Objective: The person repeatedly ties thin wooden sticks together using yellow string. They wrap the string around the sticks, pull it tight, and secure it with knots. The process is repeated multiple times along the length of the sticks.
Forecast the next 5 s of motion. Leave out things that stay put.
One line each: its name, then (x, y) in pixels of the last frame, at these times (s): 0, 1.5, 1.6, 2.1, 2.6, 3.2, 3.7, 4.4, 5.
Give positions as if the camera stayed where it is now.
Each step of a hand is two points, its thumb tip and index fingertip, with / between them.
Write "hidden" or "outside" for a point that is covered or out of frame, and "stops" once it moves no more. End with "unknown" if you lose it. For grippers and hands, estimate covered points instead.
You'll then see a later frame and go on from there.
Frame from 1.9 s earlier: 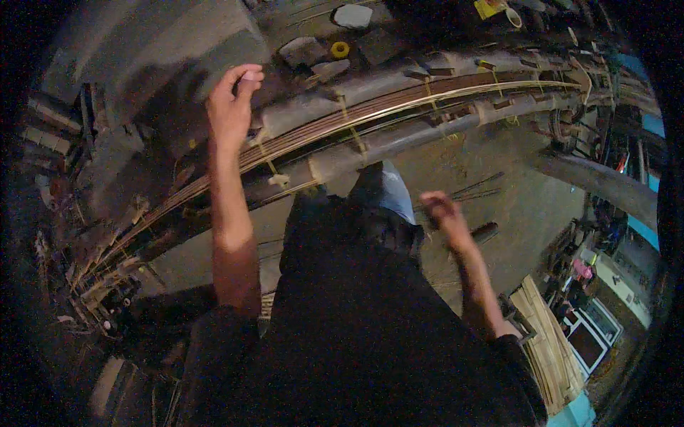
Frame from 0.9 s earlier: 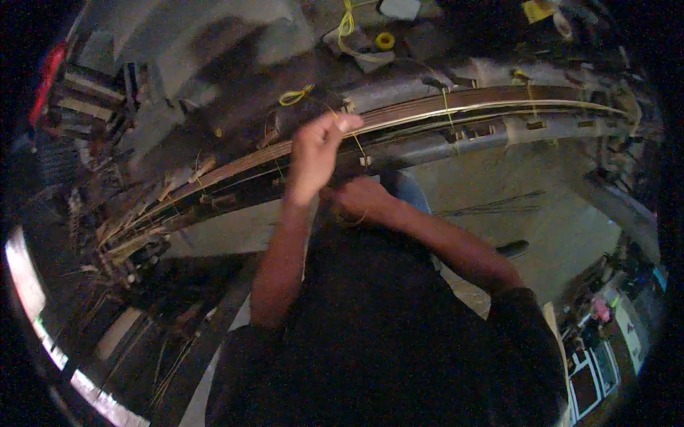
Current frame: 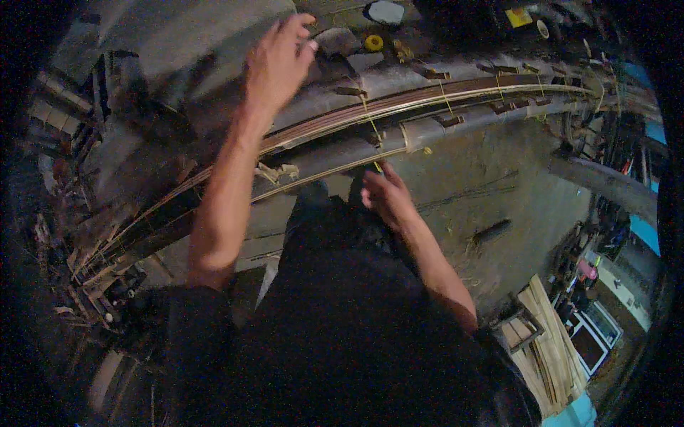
yellow string bundle: hidden (377, 168) (377, 168) (262, 62) (344, 56) hidden hidden hidden hidden
yellow string bundle: hidden hidden hidden hidden hidden (284, 202) (186, 128) (249, 67) hidden
left hand: (329, 42)/(326, 37) (338, 141)/(339, 135) (332, 126)/(330, 109) (368, 110)/(360, 110) (366, 73)/(371, 86) (235, 85)/(238, 75) (265, 145)/(263, 144) (247, 80)/(253, 86) (209, 179)/(204, 172)
right hand: (382, 191)/(378, 175) (405, 163)/(403, 168) (392, 180)/(389, 181) (323, 63)/(316, 51) (342, 192)/(331, 185) (294, 208)/(289, 198) (221, 66)/(236, 67) (274, 231)/(262, 219) (141, 183)/(139, 165)

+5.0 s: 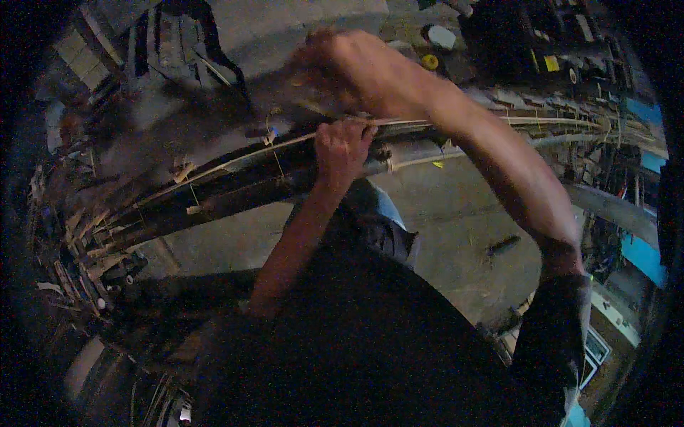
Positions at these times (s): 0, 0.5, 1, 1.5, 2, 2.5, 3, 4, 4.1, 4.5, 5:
yellow string bundle: (312, 105) (355, 97) (320, 32) (306, 92) hidden hidden hidden hidden hidden hidden hidden
yellow string bundle: hidden hidden hidden (302, 200) (267, 93) (256, 88) hidden hidden hidden hidden hidden
yellow string bundle: hidden hidden hidden hidden hidden hidden (218, 222) (140, 95) (161, 112) (201, 120) hidden
yellow string bundle: hidden hidden hidden hidden hidden hidden hidden (166, 141) (205, 281) hidden hidden
left hand: (368, 134)/(361, 126) (370, 131)/(366, 129) (345, 67)/(337, 75) (277, 60)/(278, 46) (288, 147)/(283, 137) (275, 112)/(278, 125) (192, 93)/(199, 88) (195, 181)/(192, 179) (195, 182)/(196, 179) (191, 114)/(194, 124) (128, 210)/(136, 196)
right hand: (338, 98)/(331, 79) (352, 206)/(353, 204) (424, 173)/(425, 166) (300, 208)/(297, 206) (257, 89)/(274, 82) (278, 208)/(268, 200) (349, 159)/(352, 151) (172, 168)/(178, 169) (192, 238)/(195, 234) (229, 182)/(225, 188) (156, 254)/(156, 244)

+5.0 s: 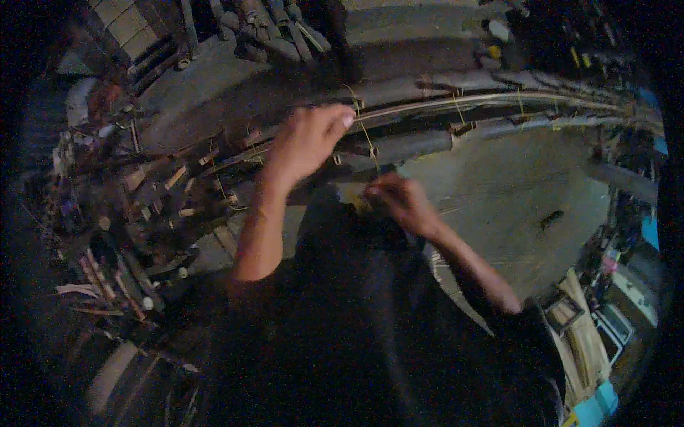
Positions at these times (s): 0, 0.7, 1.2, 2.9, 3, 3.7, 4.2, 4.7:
yellow string bundle: (361, 201) (360, 79) (373, 61) (382, 102) (382, 102) (382, 102) (382, 102) hidden
yellow string bundle: hidden (356, 215) hidden (362, 181) (362, 181) (362, 181) (362, 181) hidden
yellow string bundle: hidden hidden hidden (181, 137) (257, 301) hidden hidden hidden
yellow string bundle: hidden hidden hidden (215, 152) (215, 152) (235, 82) hidden hidden
yellow string bundle: hidden hidden hidden hidden hidden hidden (233, 224) (228, 134)
left hand: (351, 123)/(346, 113) (349, 123)/(343, 123) (336, 63)/(331, 69) (255, 167)/(258, 164) (258, 167)/(262, 164) (232, 63)/(233, 59) (212, 177)/(212, 171) (229, 169)/(228, 166)
right hand: (372, 192)/(365, 181) (346, 167)/(346, 170) (352, 223)/(335, 207) (240, 195)/(244, 187) (251, 232)/(255, 223) (392, 130)/(393, 112) (246, 241)/(248, 234) (222, 124)/(240, 119)

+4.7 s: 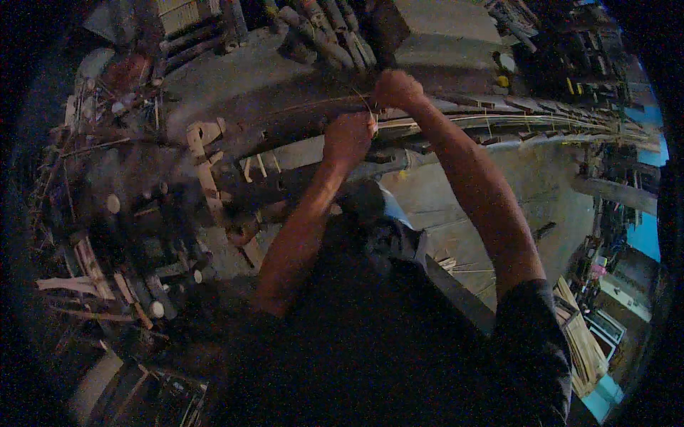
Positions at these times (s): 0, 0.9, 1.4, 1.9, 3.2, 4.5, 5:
long thin bamboo stick: hidden hidden hidden hidden hidden (463, 209) (569, 224)
yellow string bundle: (363, 98) (373, 66) hidden hidden hidden hidden hidden
left hand: (374, 128)/(366, 127) (363, 62)/(358, 62) (298, 130)/(304, 119) (245, 195)/(248, 185) (374, 84)/(371, 86) (510, 159)/(514, 146) (514, 200)/(514, 190)
right hand: (365, 86)/(379, 88) (504, 214)/(486, 212) (417, 116)/(413, 107) (433, 103)/(432, 99) (388, 294)/(387, 295) (438, 209)/(436, 212) (556, 229)/(553, 227)

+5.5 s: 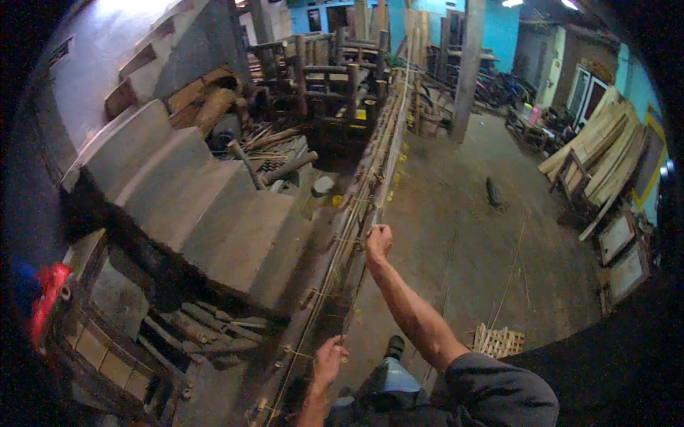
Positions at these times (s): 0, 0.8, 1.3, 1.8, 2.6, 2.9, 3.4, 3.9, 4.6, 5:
long thin bamboo stick: (373, 226) (358, 166) (358, 166) (358, 166) (358, 166) (367, 154) (387, 127) (390, 128) (384, 131) (391, 123)
left hand: (338, 347)/(343, 339) (233, 406)/(226, 397) (465, 194)/(461, 200) (460, 139)/(462, 140) (405, 94)/(403, 94) (397, 100)/(395, 100) (419, 68)/(414, 64) (403, 88)/(399, 90) (395, 100)/(393, 100) (398, 101)/(396, 102)
right hand: (374, 226)/(372, 229) (442, 360)/(446, 361) (449, 213)/(451, 217) (479, 249)/(480, 254) (430, 121)/(431, 123) (402, 83)/(398, 86) (405, 79)/(402, 80) (402, 74)/(402, 75) (416, 100)/(413, 102) (418, 112)/(416, 117)

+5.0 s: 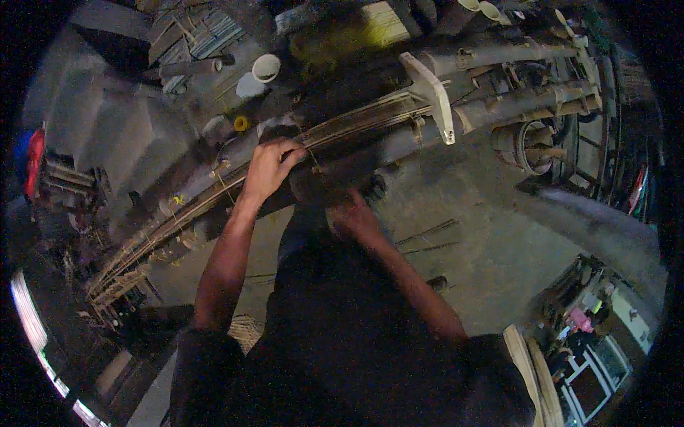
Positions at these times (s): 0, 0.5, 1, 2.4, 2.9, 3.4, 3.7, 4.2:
long thin bamboo stick: (242, 179) (248, 183) (240, 182) (285, 173) (267, 184) (267, 184) (267, 184) (251, 186)
yellow string bundle: hidden (218, 102) (283, 110) hidden hidden hidden hidden hidden
yellow string bundle: hidden hidden hidden (332, 42) (347, 32) (325, 54) hidden hidden
left hand: (301, 154)/(300, 148) (319, 151)/(315, 142) (298, 126)/(303, 127) (405, 124)/(401, 122) (404, 105)/(401, 106) (303, 49)/(302, 49) (182, 133)/(189, 127) (162, 186)/(170, 181)
right hand: (339, 217)/(339, 207) (231, 96)/(228, 92) (305, 222)/(312, 218) (346, 58)/(336, 46) (388, 180)/(384, 175) (387, 198)/(382, 190) (343, 159)/(344, 156) (295, 149)/(300, 144)

